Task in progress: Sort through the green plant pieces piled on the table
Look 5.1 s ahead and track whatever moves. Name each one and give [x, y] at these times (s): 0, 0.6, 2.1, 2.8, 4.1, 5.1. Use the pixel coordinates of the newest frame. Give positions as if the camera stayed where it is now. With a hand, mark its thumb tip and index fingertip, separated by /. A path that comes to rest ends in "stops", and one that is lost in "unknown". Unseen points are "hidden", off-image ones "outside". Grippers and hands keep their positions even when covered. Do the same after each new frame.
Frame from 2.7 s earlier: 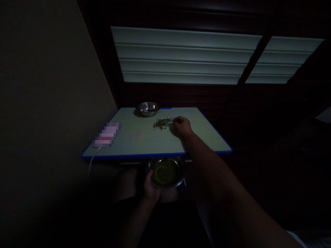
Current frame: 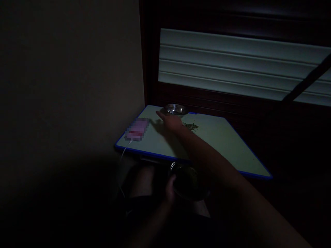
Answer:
right hand: [163, 121]/[157, 113] [201, 129]/[202, 128] [203, 129]/[201, 130] stops

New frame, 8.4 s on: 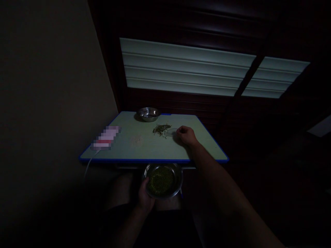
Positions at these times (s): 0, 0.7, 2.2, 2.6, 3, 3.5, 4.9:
small clear plastic scraper: [172, 132] [169, 134] [170, 135] [170, 135] [170, 135] [169, 136] [167, 138]
right hand: [177, 133]/[177, 133] [174, 134]/[175, 135] [175, 135]/[177, 136] [175, 135]/[176, 136] [175, 135]/[176, 136] [175, 135]/[175, 136] [172, 140]/[174, 139]

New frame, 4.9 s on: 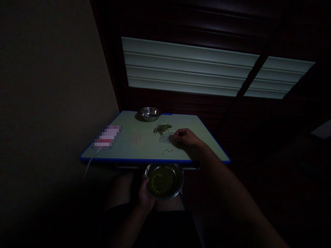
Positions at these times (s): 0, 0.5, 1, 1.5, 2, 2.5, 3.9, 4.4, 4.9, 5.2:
small clear plastic scraper: [167, 138] [163, 148] [162, 152] [161, 154] [161, 155] [169, 124] [163, 134] [170, 134] stops
right hand: [172, 140]/[175, 139] [171, 153]/[167, 144] [169, 156]/[164, 148] [169, 157]/[164, 149] [169, 160]/[163, 151] [173, 125]/[174, 125] [167, 134]/[168, 134] [175, 135]/[176, 136] stops

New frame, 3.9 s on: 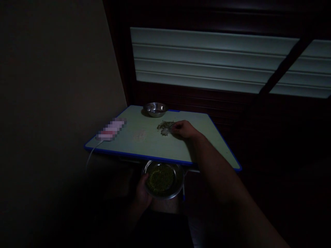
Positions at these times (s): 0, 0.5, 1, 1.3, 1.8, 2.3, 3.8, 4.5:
small clear plastic scraper: [167, 130] [174, 131] [174, 130] [173, 132] [174, 132] [174, 133] [174, 133] [171, 134]
right hand: [171, 131]/[173, 131] [179, 133]/[180, 134] [180, 131]/[180, 133] [178, 133]/[179, 134] [178, 133]/[179, 134] [177, 133]/[179, 134] stops

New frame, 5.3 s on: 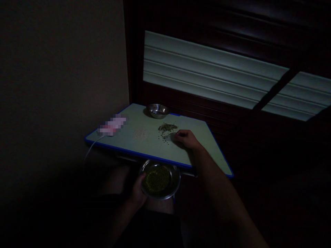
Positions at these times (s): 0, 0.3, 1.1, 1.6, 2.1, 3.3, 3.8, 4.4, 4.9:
small clear plastic scraper: [170, 137] [168, 137] [169, 136] [169, 135] [168, 136] [170, 135] [168, 136] [164, 136] [161, 139]
right hand: [174, 137]/[176, 139] [171, 137]/[173, 139] [172, 136]/[174, 138] [174, 135]/[174, 137] [173, 136]/[174, 138] [173, 136]/[174, 138] [173, 136]/[175, 138] [168, 136]/[171, 139] [165, 139]/[166, 139]

